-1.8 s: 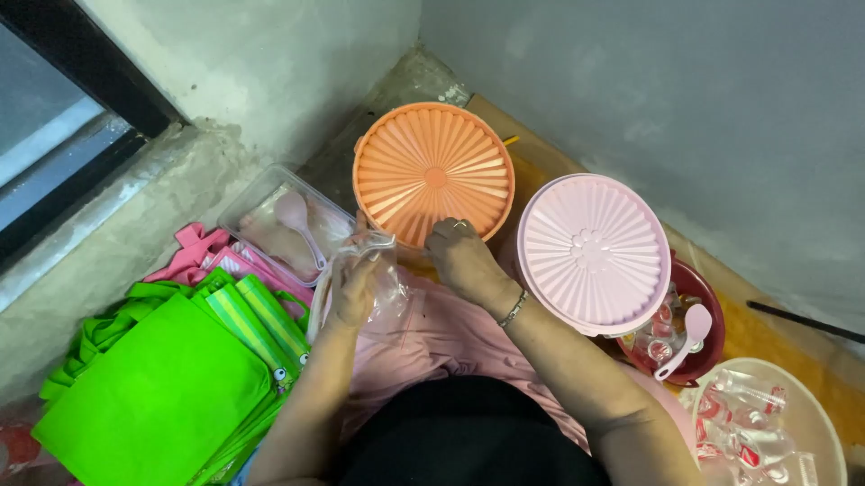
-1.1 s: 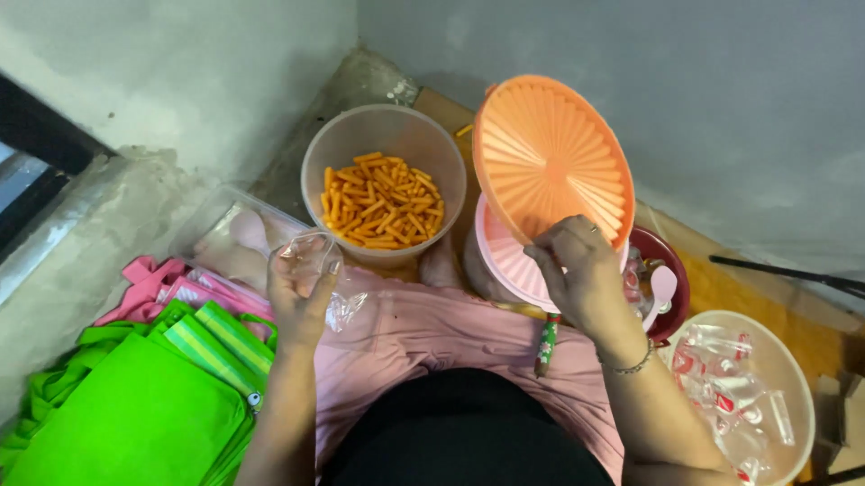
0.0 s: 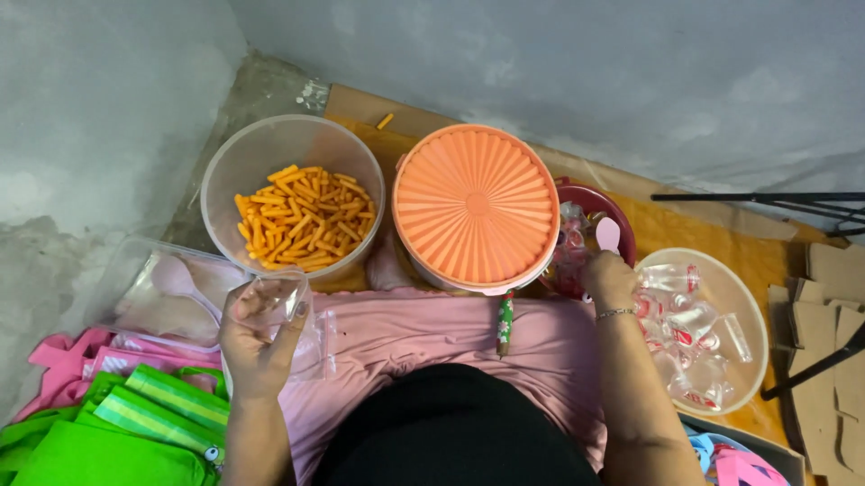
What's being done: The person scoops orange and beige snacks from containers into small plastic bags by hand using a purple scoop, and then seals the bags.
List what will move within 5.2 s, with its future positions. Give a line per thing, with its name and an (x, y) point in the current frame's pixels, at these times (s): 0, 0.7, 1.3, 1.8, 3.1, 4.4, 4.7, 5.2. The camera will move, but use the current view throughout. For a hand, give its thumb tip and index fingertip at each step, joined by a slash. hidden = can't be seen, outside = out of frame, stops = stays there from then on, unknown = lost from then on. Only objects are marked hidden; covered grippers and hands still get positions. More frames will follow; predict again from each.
light purple plastic scoop: (608, 246) (496, 146) (305, 157) (325, 177) (294, 173) (311, 226) (310, 206) (304, 171)
small clear zip bag: (277, 308) (214, 285) (244, 289) (253, 290) (240, 292) (228, 277) (172, 269) (166, 207)
left hand: (307, 303)/(275, 284) (238, 289)/(167, 258) (262, 284)/(205, 244) (274, 284)/(204, 247) (270, 287)/(240, 260) (242, 279)/(210, 253) (201, 263)/(158, 247) (213, 208)/(144, 189)
right hand: (593, 260)/(602, 269) (520, 177)/(519, 145) (310, 158)/(310, 160) (322, 179)/(338, 184) (299, 174)/(296, 174) (325, 221)/(312, 223) (339, 203)/(336, 198) (330, 160)/(329, 165)

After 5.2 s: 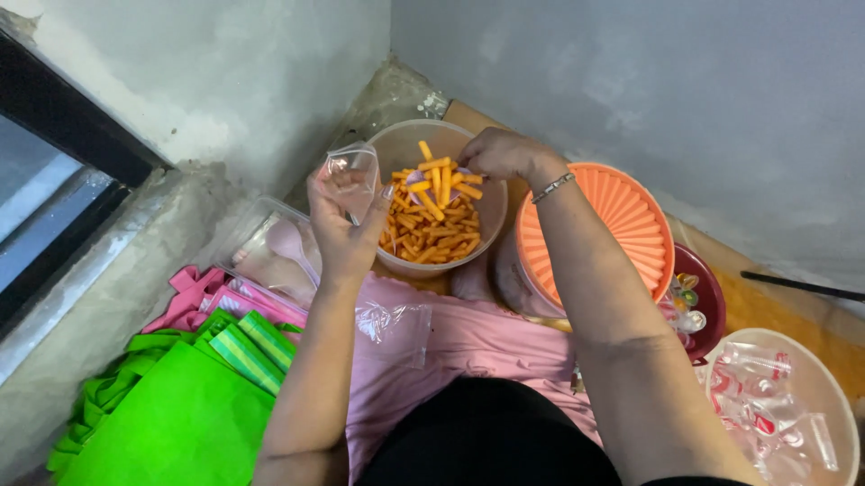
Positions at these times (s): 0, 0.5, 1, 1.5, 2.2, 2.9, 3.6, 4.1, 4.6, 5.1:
light purple plastic scoop: (443, 175) (487, 165) (459, 142) (450, 152) (457, 190) (448, 208) (422, 207) (401, 205) (432, 159) (458, 133)
small clear zip bag: (353, 182) (405, 173) (425, 188) (418, 184) (407, 185) (409, 190) (388, 192) (320, 189) (366, 178) (427, 184)
left hand: (390, 192)/(340, 163) (422, 188)/(389, 161) (450, 201)/(420, 169) (437, 190)/(398, 165) (423, 189)/(390, 156) (429, 185)/(409, 192) (409, 180)/(386, 180) (344, 169)/(300, 165) (388, 176)/(357, 149) (443, 186)/(396, 140)
right hand: (469, 171)/(463, 175) (516, 158)/(505, 160) (477, 144)/(468, 135) (467, 167)/(459, 147) (442, 185)/(441, 188) (432, 218)/(432, 210) (422, 223)/(428, 229) (425, 207)/(420, 207) (459, 167)/(455, 166) (486, 133)/(471, 127)

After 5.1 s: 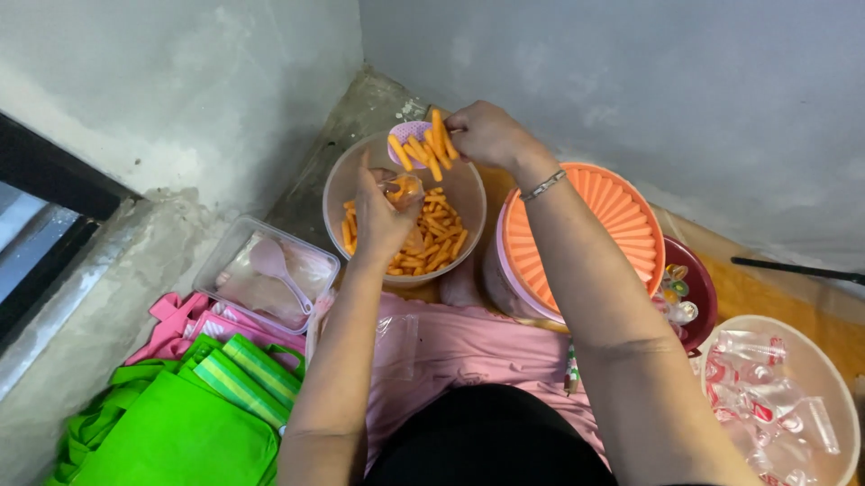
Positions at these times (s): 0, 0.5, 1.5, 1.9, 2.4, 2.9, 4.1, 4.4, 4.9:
light purple plastic scoop: (430, 139) (414, 154) (387, 163) (379, 176) (394, 176) (385, 183) (426, 163) (419, 145) (414, 157)
small clear zip bag: (401, 193) (396, 192) (386, 198) (394, 203) (392, 205) hidden (404, 202) (408, 187) (399, 167)
left hand: (417, 194)/(367, 151) (411, 194)/(371, 160) (398, 195)/(365, 174) (406, 198)/(379, 166) (402, 194)/(381, 167) (407, 202)/(380, 165) (396, 220)/(390, 214) (376, 209)/(340, 184) (352, 213)/(338, 202)
right hand: (458, 137)/(443, 132) (429, 163)/(416, 151) (383, 192)/(390, 169) (391, 198)/(393, 185) (398, 199)/(409, 184) (405, 200)/(403, 184) (437, 189)/(428, 169) (440, 158)/(434, 149) (437, 179)/(424, 160)

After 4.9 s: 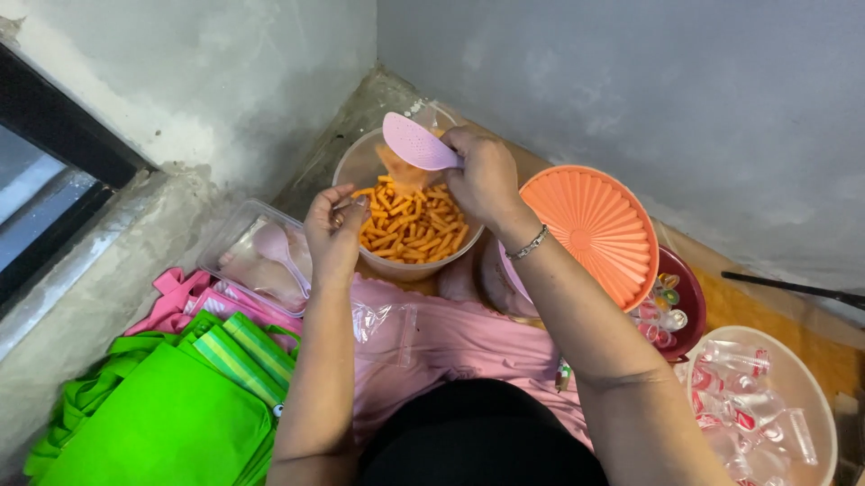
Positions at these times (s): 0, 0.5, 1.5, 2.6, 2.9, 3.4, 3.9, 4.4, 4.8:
light purple plastic scoop: (427, 147) (433, 166) (438, 171) (421, 203) (420, 205) (413, 190) (413, 180) (425, 219) (405, 236)
small clear zip bag: (412, 157) (419, 172) (420, 208) (422, 222) (422, 224) (417, 210) (338, 206) (323, 216) (334, 216)
left hand: (364, 198)/(351, 186) (378, 203)/(368, 193) (424, 243)/(413, 212) (425, 222)/(437, 199) (423, 218)/(436, 196) (461, 227)/(424, 161) (376, 214)/(329, 185) (363, 222)/(320, 198) (376, 231)/(325, 200)
right hand: (448, 170)/(437, 151) (452, 187)/(444, 163) (445, 184)/(444, 176) (439, 208)/(425, 192) (437, 211)/(425, 199) (424, 201)/(421, 191) (411, 182)/(427, 186) (420, 215)/(426, 222) (408, 233)/(403, 228)

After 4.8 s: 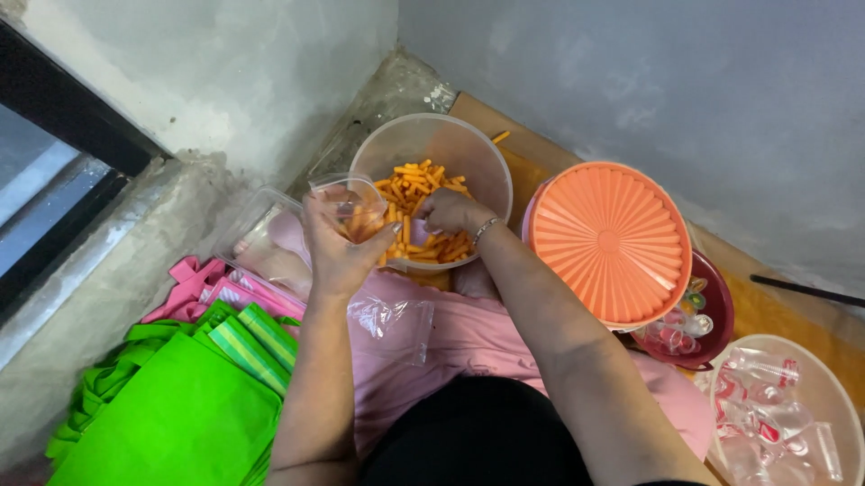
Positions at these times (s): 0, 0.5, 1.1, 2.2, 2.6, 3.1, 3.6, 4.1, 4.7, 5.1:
light purple plastic scoop: (422, 228) (419, 196) (476, 119) (420, 160) (449, 147) (445, 167) (433, 165) (436, 158) (450, 177) (441, 213)
small clear zip bag: (351, 211) (336, 206) (422, 175) (431, 190) (440, 195) (441, 208) (441, 215) (428, 210) (385, 193) (377, 199)
left hand: (394, 227)/(342, 193) (375, 216)/(325, 175) (435, 190)/(404, 157) (463, 196)/(434, 157) (459, 215)/(433, 161) (454, 227)/(448, 178) (437, 192)/(443, 180) (418, 184)/(424, 178) (430, 224)/(385, 182) (420, 222)/(365, 180)
right hand: (424, 225)/(419, 219) (429, 193)/(426, 180) (508, 120)/(486, 115) (425, 179)/(418, 158) (457, 160)/(457, 150) (446, 186)/(433, 167) (453, 180)/(444, 168) (439, 169)/(440, 158) (457, 160)/(460, 176) (436, 211)/(440, 214)

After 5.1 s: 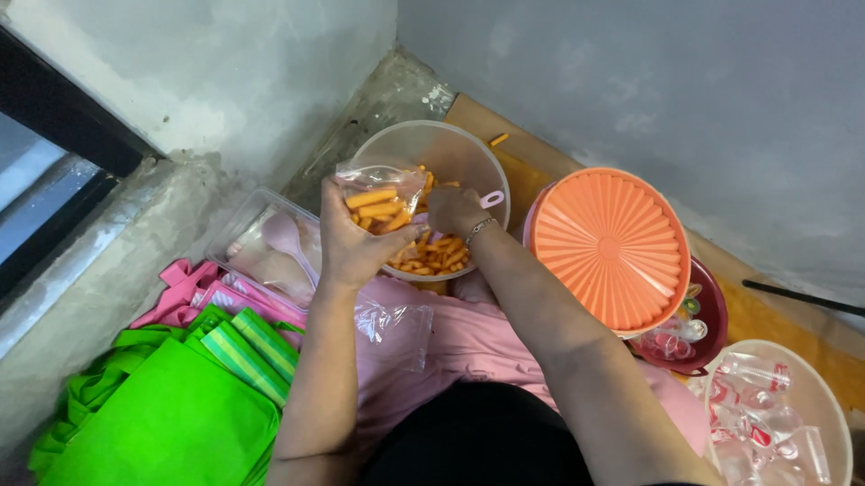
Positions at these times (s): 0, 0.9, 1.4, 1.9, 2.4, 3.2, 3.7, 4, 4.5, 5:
light purple plastic scoop: (441, 216) (418, 243) (418, 204) (470, 132) (468, 135) (431, 163) (469, 175) (487, 218) (506, 249) (551, 253)
small clear zip bag: (380, 204) (355, 207) (338, 204) (400, 188) (430, 172) (437, 191) (449, 212) (465, 266) (483, 285) (510, 298)
left hand: (423, 228)/(367, 184) (384, 218)/(347, 171) (372, 207)/(332, 172) (423, 199)/(388, 173) (461, 190)/(409, 144) (466, 199)/(434, 163) (485, 220)/(433, 174) (460, 228)/(463, 194) (491, 257)/(501, 227) (515, 258)/(525, 254)
right hand: (436, 214)/(439, 217) (424, 234)/(418, 230) (436, 200)/(431, 197) (502, 137)/(480, 133) (477, 150)/(473, 129) (455, 176)/(444, 168) (473, 193)/(466, 176) (485, 226)/(467, 212) (511, 255)/(500, 238) (539, 258)/(545, 247)

